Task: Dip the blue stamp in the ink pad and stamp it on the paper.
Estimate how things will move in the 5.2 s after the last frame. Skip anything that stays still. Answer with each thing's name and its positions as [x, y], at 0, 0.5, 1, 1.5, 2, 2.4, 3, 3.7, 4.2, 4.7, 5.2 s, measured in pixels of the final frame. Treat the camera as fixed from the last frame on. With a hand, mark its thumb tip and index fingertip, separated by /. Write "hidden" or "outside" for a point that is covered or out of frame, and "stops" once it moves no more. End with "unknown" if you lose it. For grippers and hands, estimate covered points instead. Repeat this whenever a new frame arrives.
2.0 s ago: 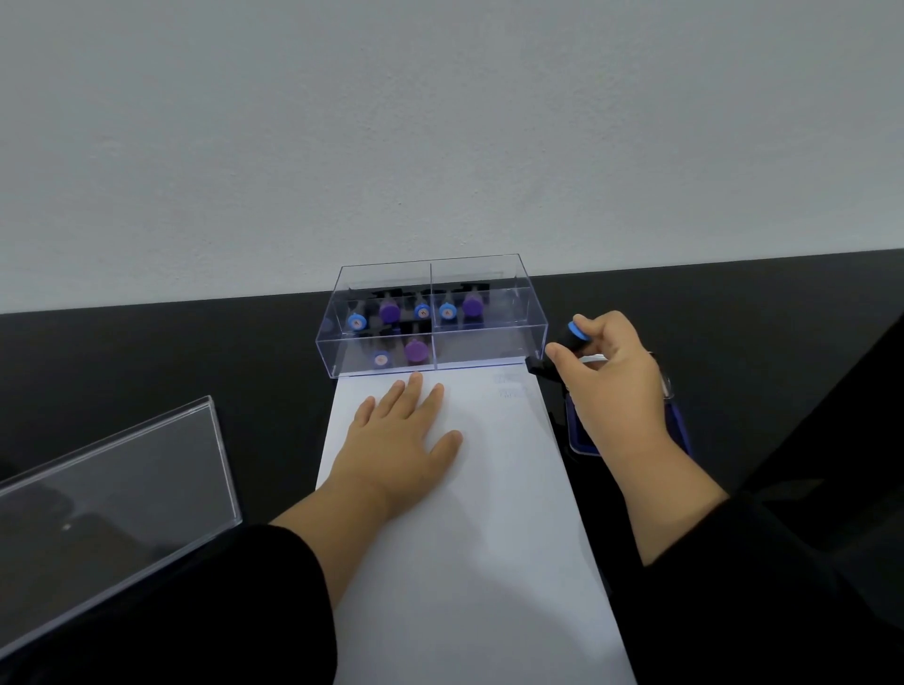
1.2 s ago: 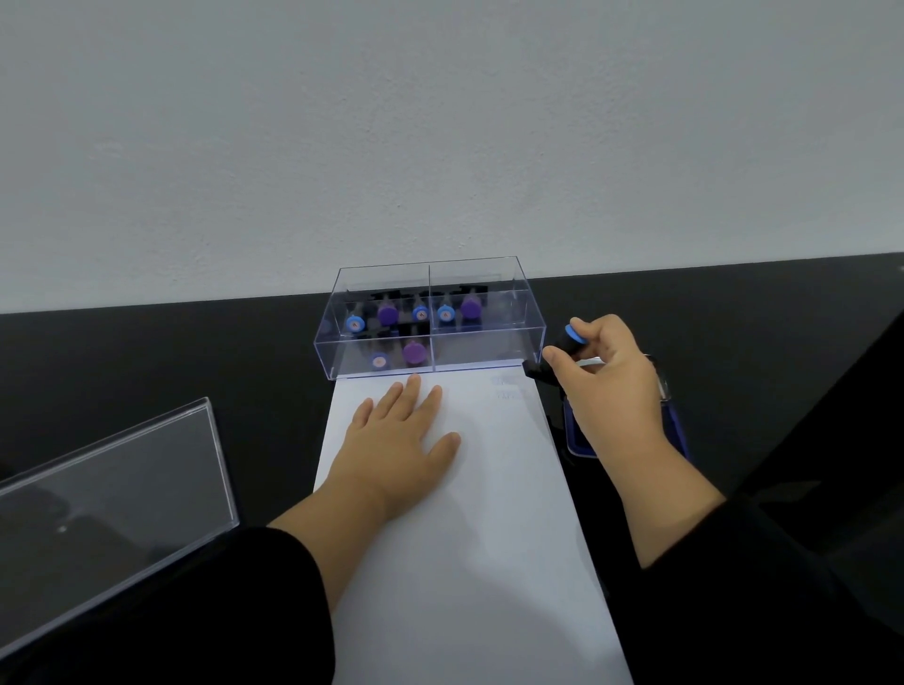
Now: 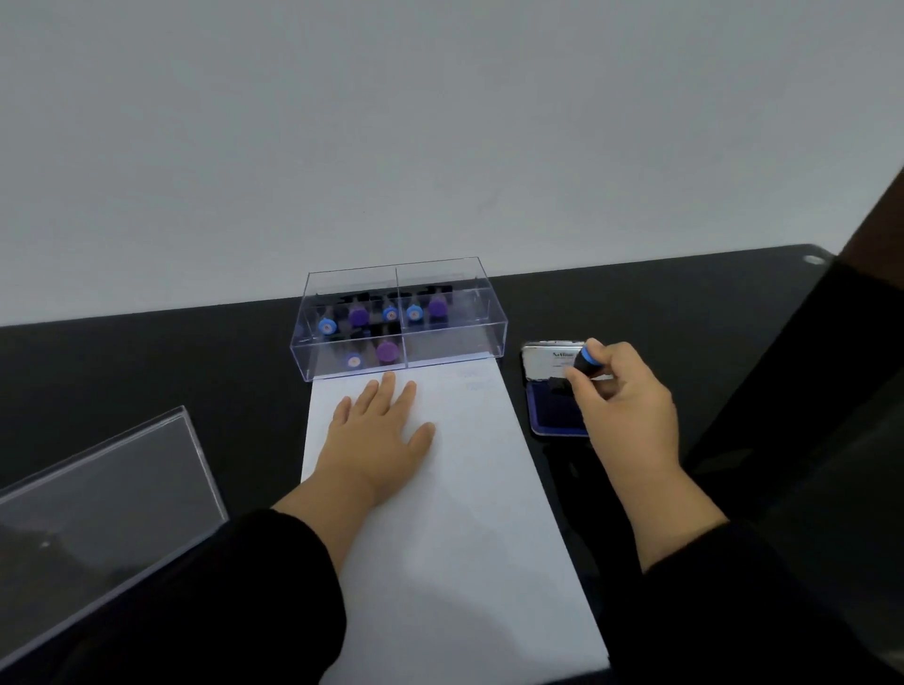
blue-capped black rubber stamp: [582, 367] [570, 387] [570, 388] [571, 389] [503, 356] [490, 372] [487, 380] [487, 380] [488, 380] [528, 354] [535, 352]
right hand: [571, 367]/[578, 351] [566, 390]/[565, 370] [566, 393]/[566, 374] [564, 398]/[566, 370] [494, 359]/[498, 339] [483, 374]/[483, 353] [478, 383]/[481, 366] [477, 379]/[479, 366] [478, 380]/[479, 365] [512, 354]/[532, 342] [518, 350]/[539, 333]

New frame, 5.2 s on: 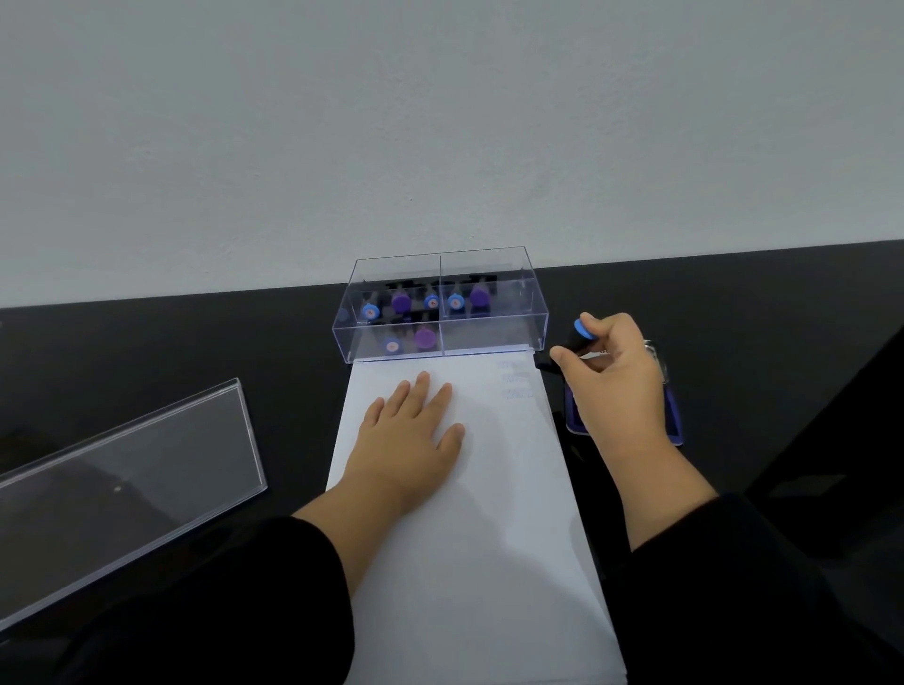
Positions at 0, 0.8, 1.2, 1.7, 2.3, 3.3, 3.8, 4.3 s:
blue-capped black rubber stamp: [571, 345] [567, 347] [577, 351] [635, 378] [620, 389] [621, 387] [539, 364] [524, 384]
right hand: [553, 341]/[576, 324] [550, 346]/[569, 327] [566, 354]/[580, 334] [622, 385]/[635, 357] [611, 396]/[617, 368] [610, 393]/[618, 369] [524, 370]/[530, 340] [516, 388]/[519, 360]

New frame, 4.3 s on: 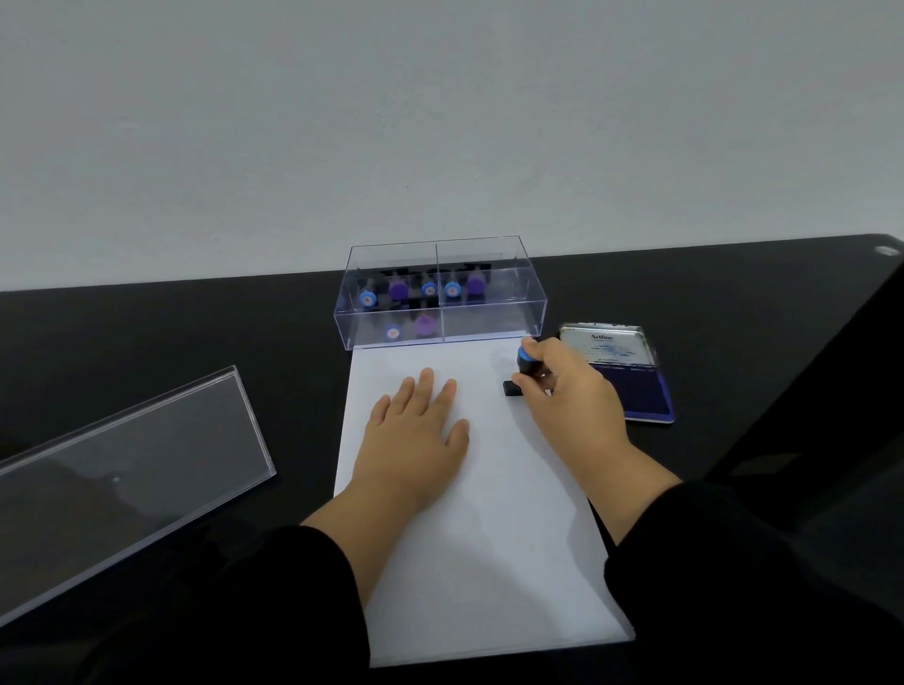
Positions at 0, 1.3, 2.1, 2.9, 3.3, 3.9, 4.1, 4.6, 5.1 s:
blue-capped black rubber stamp: [527, 367] [527, 372] [590, 337] [583, 349] [584, 351] [628, 353] [655, 361] [643, 375] [643, 375]
right hand: [520, 372]/[522, 345] [519, 372]/[520, 355] [575, 335]/[599, 314] [566, 349]/[588, 327] [567, 352]/[588, 329] [615, 356]/[631, 334] [638, 365]/[650, 346] [631, 382]/[636, 361] [637, 379]/[640, 369]

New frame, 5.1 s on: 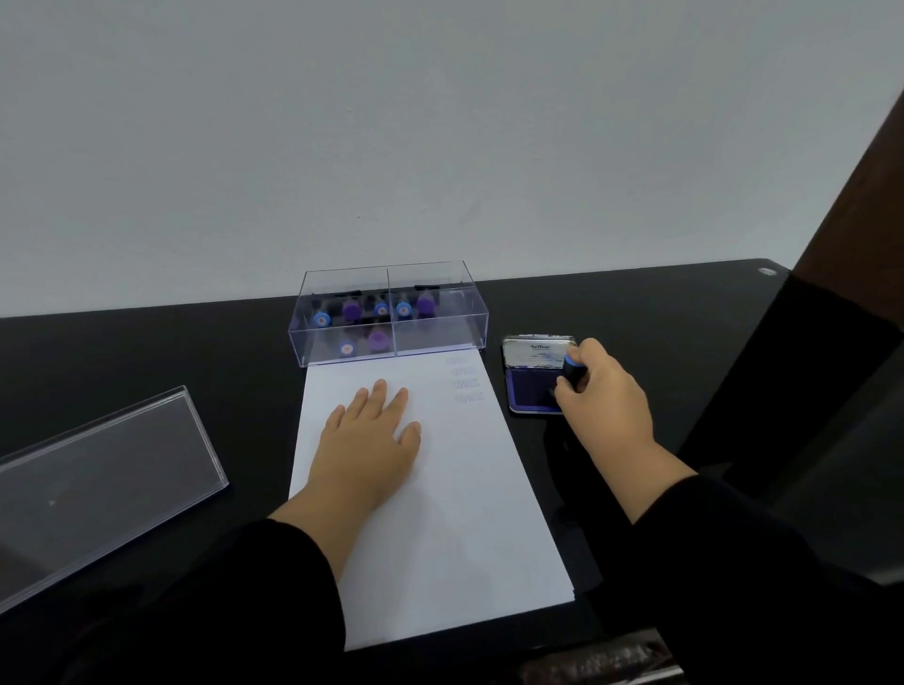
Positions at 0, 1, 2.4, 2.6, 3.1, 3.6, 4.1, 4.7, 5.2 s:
blue-capped black rubber stamp: [572, 373] [572, 374] [478, 390] stops
right hand: [567, 377]/[569, 367] [569, 376]/[569, 363] [470, 390]/[470, 370] [471, 392]/[473, 376] [473, 390]/[477, 379] [476, 389]/[479, 375] [476, 391]/[479, 378] [475, 391]/[476, 374] [475, 392]/[473, 373]

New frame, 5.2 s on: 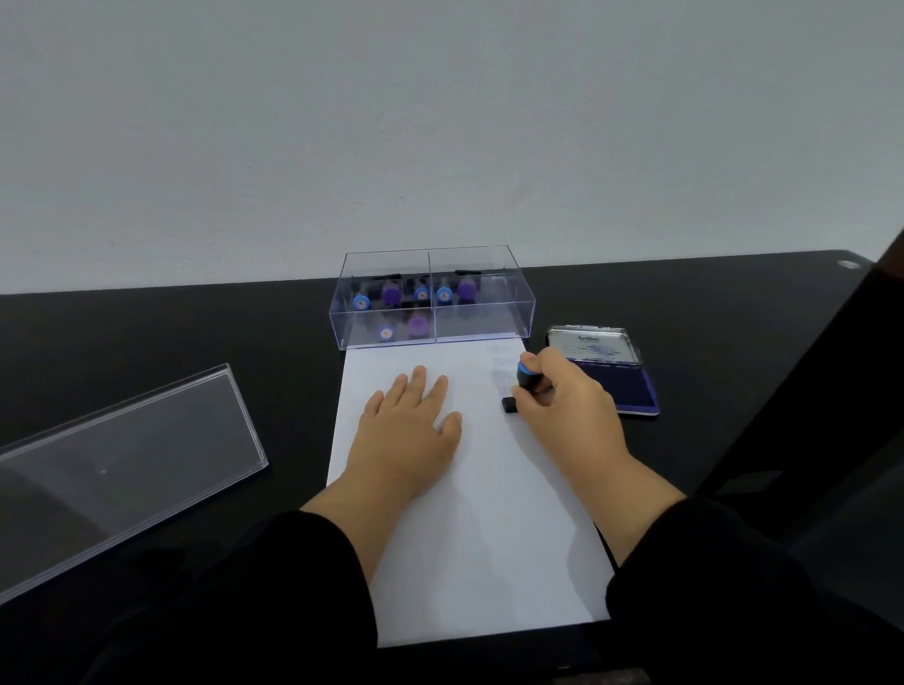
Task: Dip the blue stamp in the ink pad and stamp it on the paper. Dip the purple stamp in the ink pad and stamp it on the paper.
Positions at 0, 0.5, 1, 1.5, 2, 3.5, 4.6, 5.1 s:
blue-capped black rubber stamp: [527, 383] [563, 354] [581, 347] [578, 349] [562, 341] [497, 296] [491, 305] [506, 311]
left hand: [451, 406]/[441, 363] [450, 405]/[442, 364] [451, 405]/[441, 364] [451, 407]/[441, 366] [450, 407]/[433, 367] [444, 290]/[440, 264] stops
right hand: [520, 384]/[519, 364] [548, 355]/[566, 333] [564, 346]/[593, 320] [560, 351]/[589, 323] [542, 341]/[566, 315] [497, 300]/[489, 289] [503, 320]/[498, 309] [477, 255]/[463, 261]

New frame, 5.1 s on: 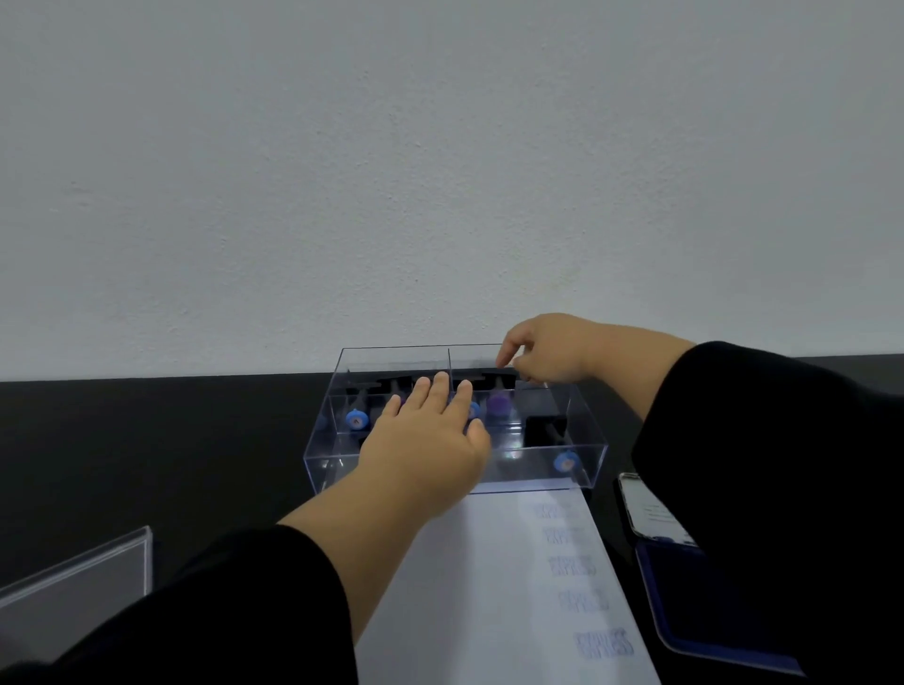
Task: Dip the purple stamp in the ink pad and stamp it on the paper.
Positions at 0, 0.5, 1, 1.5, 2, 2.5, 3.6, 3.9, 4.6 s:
purple-capped black rubber stamp: [499, 394] [497, 403] [528, 352] [627, 375] [750, 477] [763, 535] [735, 569] [737, 572] [694, 608]
left hand: [468, 414]/[465, 369] [467, 413]/[464, 369] [466, 416]/[461, 373] [473, 426]/[452, 370] [503, 669]/[475, 568] [505, 684]/[480, 576] outside/[480, 581] stops
right hand: [516, 362]/[496, 367] [487, 383]/[478, 398] [508, 335]/[502, 353] [608, 385]/[613, 365] [742, 471]/[733, 430] [745, 536]/[761, 524] [736, 593]/[732, 540] [742, 598]/[732, 546] [682, 637]/[698, 555]

